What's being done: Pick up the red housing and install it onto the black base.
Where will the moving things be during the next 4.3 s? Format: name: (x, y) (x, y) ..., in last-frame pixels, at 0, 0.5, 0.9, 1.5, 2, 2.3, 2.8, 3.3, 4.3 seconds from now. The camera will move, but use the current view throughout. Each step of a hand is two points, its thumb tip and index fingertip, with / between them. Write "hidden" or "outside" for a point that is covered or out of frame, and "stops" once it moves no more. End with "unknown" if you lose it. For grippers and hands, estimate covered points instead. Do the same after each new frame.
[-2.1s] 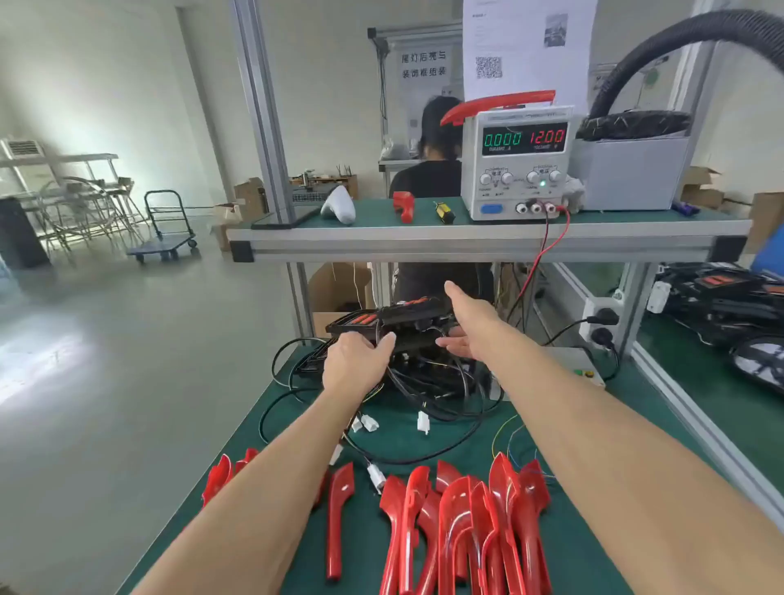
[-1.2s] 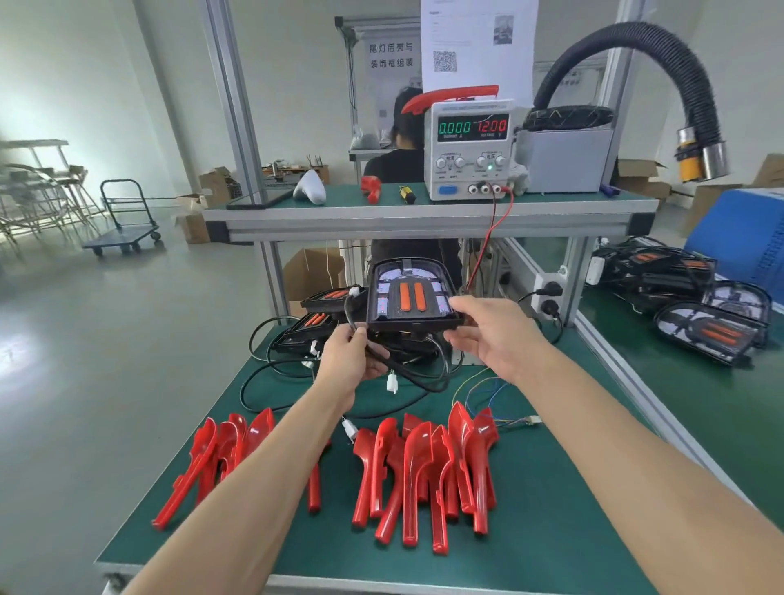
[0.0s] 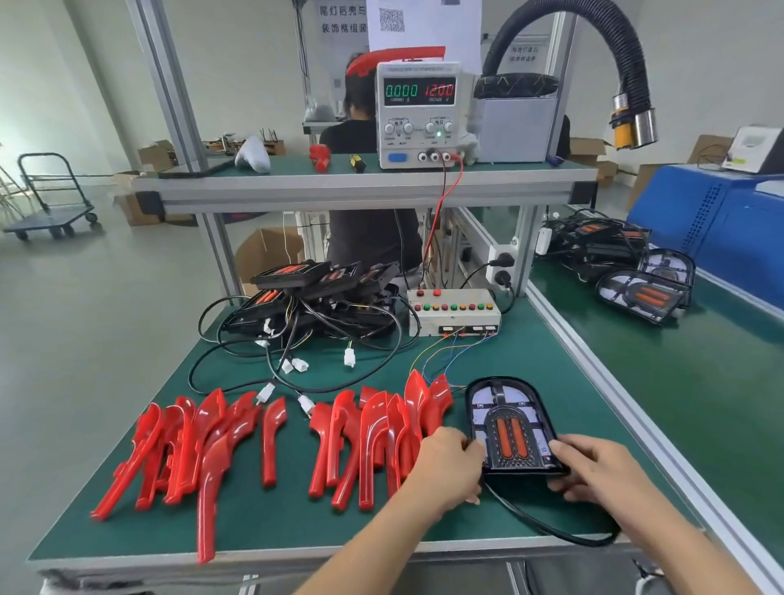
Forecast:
black tail light base with cable: (512, 427) (501, 426) (511, 410) (511, 410) (506, 425) (505, 423) (513, 422) (505, 429) (508, 435)
curved red plastic housing: (369, 447) (369, 447) (372, 404) (492, 404) (517, 391) (522, 399) (532, 401) (527, 403) (527, 406)
left hand: (473, 437)/(468, 462) (379, 415)/(357, 411) (373, 417)/(357, 427) (493, 397)/(503, 410) (476, 415)/(460, 416) (471, 416)/(461, 413) (480, 407)/(479, 418) (471, 433)/(474, 427) (473, 445)/(476, 432)
right hand: (551, 446)/(541, 448) (532, 430)/(528, 448) (559, 422)/(567, 414) (496, 434)/(497, 454) (525, 410)/(552, 421) (539, 419)/(561, 433) (541, 422)/(567, 445) (530, 445)/(544, 394) (542, 449)/(542, 409)

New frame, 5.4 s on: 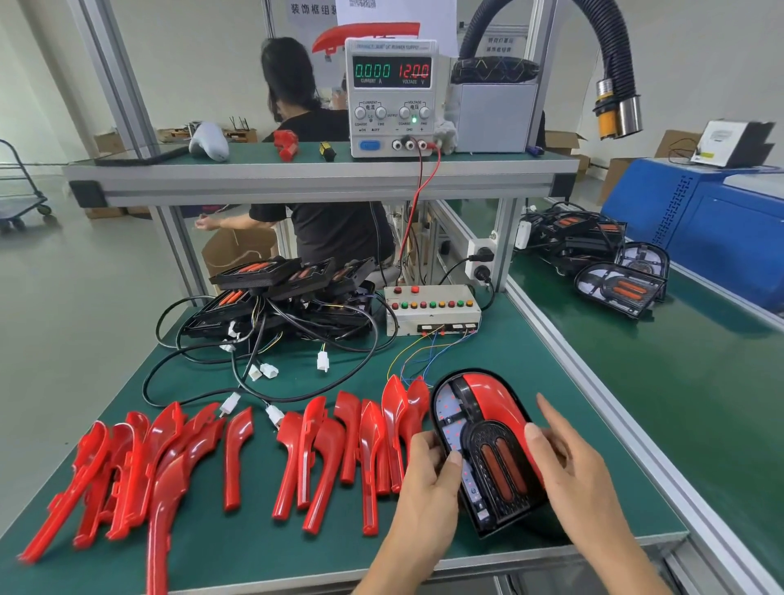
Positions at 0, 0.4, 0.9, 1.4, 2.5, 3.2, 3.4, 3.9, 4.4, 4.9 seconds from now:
black tail light base with cable: (492, 454) (500, 455) (495, 461) (493, 463) (493, 467) stops
curved red plastic housing: (510, 415) (513, 413) (501, 414) (501, 417) (499, 416) (496, 418) stops
left hand: (454, 451)/(456, 439) (473, 437)/(463, 442) (490, 382)/(464, 390) (490, 403)/(468, 391) (489, 408)/(463, 393) (488, 408)/(462, 395) (487, 408)/(463, 395) (487, 414)/(462, 394) (486, 414)/(462, 400) (471, 400)/(461, 399)
right hand: (525, 431)/(535, 390) (528, 428)/(513, 406) (520, 433)/(505, 403) (520, 436)/(504, 405) (514, 436)/(499, 407) (510, 432)/(496, 407) (511, 433)/(496, 408) (508, 430)/(493, 406) (503, 424)/(488, 409) (506, 427)/(489, 412)

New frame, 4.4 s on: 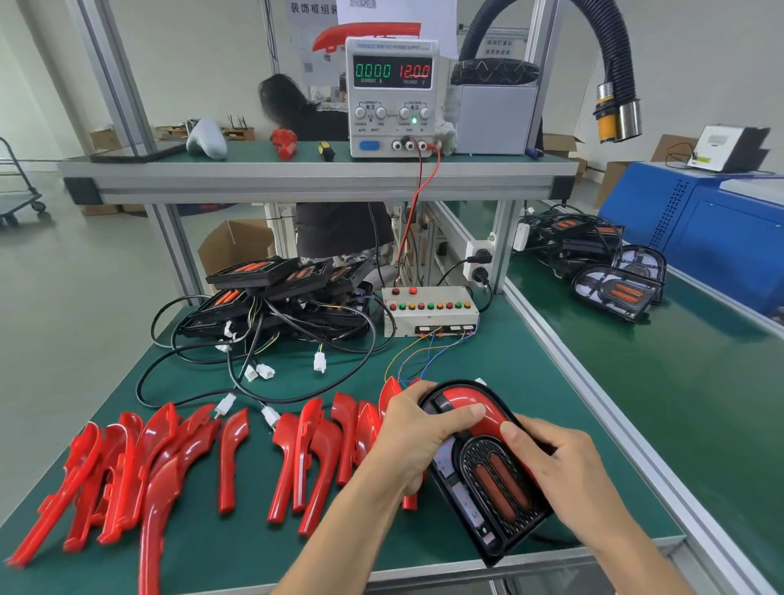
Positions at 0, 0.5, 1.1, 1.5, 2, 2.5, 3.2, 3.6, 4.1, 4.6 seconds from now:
black tail light base with cable: (490, 474) (490, 473) (502, 454) (487, 450) (488, 447) (487, 450) (489, 449) (486, 448) (494, 445) (488, 447)
curved red plastic housing: (491, 418) (489, 418) (513, 420) (501, 416) (504, 414) (496, 410) stops
curved red plastic housing: (228, 458) (228, 458) (228, 458) (223, 435) (238, 419) (445, 429) (451, 423) (452, 419) (445, 416) (453, 419)
left hand: (484, 417)/(460, 402) (470, 403)/(459, 402) (293, 426)/(300, 439) (239, 448)/(219, 445) (247, 431)/(238, 449) (464, 433)/(434, 383) (461, 430)/(440, 385) (462, 441)/(445, 398) (460, 412)/(435, 372) (468, 442)/(448, 403)
right hand: (501, 427)/(486, 412) (504, 430)/(488, 415) (527, 419)/(521, 429) (510, 417)/(504, 430) (512, 415)/(502, 435) (506, 416)/(494, 433) (509, 417)/(499, 424) (510, 414)/(496, 433) stops

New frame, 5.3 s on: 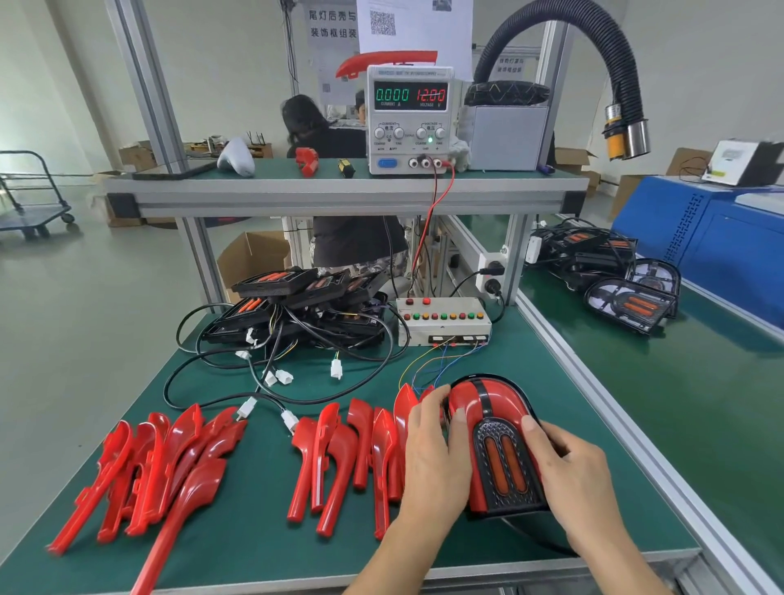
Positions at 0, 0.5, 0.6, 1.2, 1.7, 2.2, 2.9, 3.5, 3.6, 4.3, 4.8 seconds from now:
black tail light base with cable: (497, 448) (497, 453) (497, 455) (496, 454) (494, 457) (502, 455) (499, 442) (506, 440) (509, 442) (514, 442) (504, 450)
curved red plastic housing: (512, 409) (511, 411) (508, 412) (507, 411) (505, 413) (518, 415) (520, 414) (528, 415) (531, 417) (536, 417) (525, 424)
curved red plastic housing: (469, 427) (466, 425) (463, 424) (464, 420) (463, 420) (472, 449) (468, 446) (474, 446) (476, 447) (481, 448) (464, 450)
left hand: (463, 408)/(458, 386) (480, 418)/(461, 391) (478, 423)/(458, 391) (465, 415)/(440, 381) (467, 418)/(444, 386) (471, 418)/(468, 425) (459, 411)/(457, 414) (463, 416)/(460, 414) (465, 417)/(463, 416) (471, 416)/(469, 416) (448, 395)/(471, 409)
right hand: (527, 414)/(514, 418) (528, 420)/(511, 425) (525, 421)/(506, 431) (523, 419)/(508, 430) (521, 421)/(508, 428) (530, 421)/(517, 425) (532, 465)/(575, 443) (486, 497)/(464, 503) (487, 494)/(460, 502) (487, 497)/(462, 503) (475, 505)/(455, 516)

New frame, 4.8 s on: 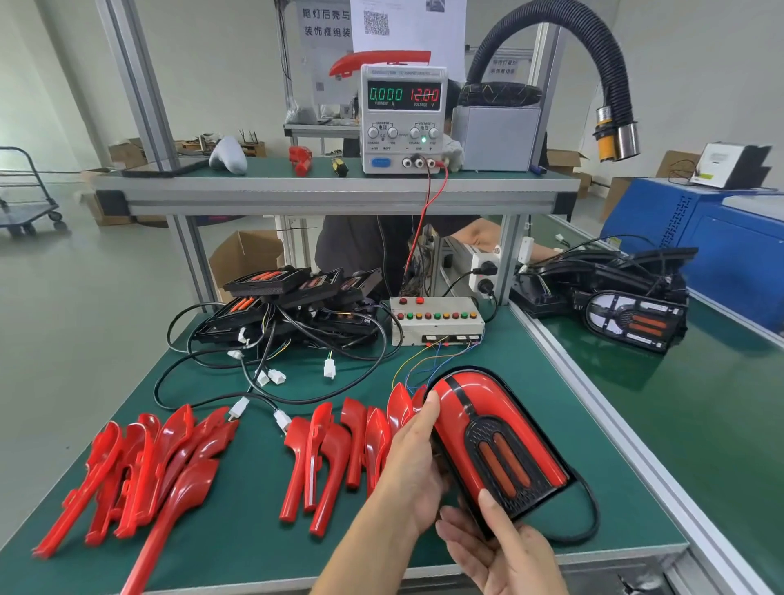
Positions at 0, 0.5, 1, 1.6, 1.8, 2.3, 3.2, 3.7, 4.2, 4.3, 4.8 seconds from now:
black tail light base with cable: (496, 448) (493, 445) (496, 446) (496, 446) (497, 446) (491, 453) (491, 451) (482, 430) (488, 430) (490, 428) (487, 423)
curved red plastic housing: (517, 422) (514, 419) (517, 420) (518, 421) (518, 422) (512, 426) (513, 422) (499, 402) (504, 404) (504, 407) (507, 400)
curved red plastic housing: (457, 448) (453, 445) (455, 446) (455, 446) (454, 447) (448, 454) (452, 454) (442, 438) (454, 439) (461, 434) (457, 432)
left hand: (441, 394)/(463, 408) (431, 390)/(457, 406) (429, 390)/(461, 408) (434, 393)/(458, 408) (435, 396)/(457, 408) (446, 397)/(454, 406) (453, 399)/(454, 405) (425, 378)/(446, 394) (439, 381)/(445, 401) (443, 378)/(450, 398) (433, 370)/(445, 386)
right hand: (468, 502)/(448, 514) (466, 504)/(445, 513) (463, 497)/(448, 518) (462, 501)/(449, 517) (462, 505)/(448, 521) (459, 515)/(443, 533) (462, 515)/(450, 528) (459, 491)/(453, 503) (477, 471)/(460, 514) (493, 457)/(452, 508) (516, 458)/(440, 507)

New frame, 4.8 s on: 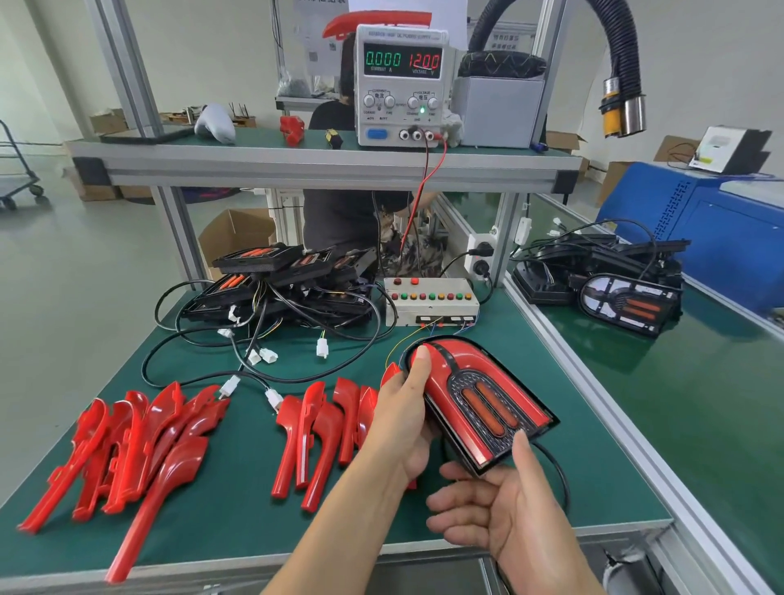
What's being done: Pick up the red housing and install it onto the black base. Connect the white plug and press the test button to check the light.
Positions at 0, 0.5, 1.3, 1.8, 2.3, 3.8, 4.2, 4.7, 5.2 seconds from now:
black tail light base with cable: (481, 402) (492, 417) (494, 426) (487, 430) (486, 408) (472, 434) (565, 449) (579, 421) (566, 401)
curved red plastic housing: (502, 380) (514, 392) (511, 398) (503, 402) (506, 378) (491, 404) (605, 453) (607, 436) (570, 410)
curved red plastic housing: (451, 411) (456, 421) (452, 434) (446, 438) (442, 411) (430, 436) (533, 412) (567, 391) (556, 378)
white plug on black cable: hidden hidden hidden hidden hidden hidden hidden (507, 397) (459, 381)
left hand: (428, 349)/(440, 365) (446, 370)/(459, 370) (443, 384)/(460, 380) (437, 393)/(449, 387) (450, 387)/(448, 367) (462, 450)/(445, 407) (541, 404)/(554, 403) (489, 416)/(481, 398) (466, 408)/(469, 417)
right hand: (510, 436)/(433, 484) (470, 479)/(448, 499) (469, 472)/(467, 514) (463, 482)/(457, 504) (473, 445)/(459, 500) unknown

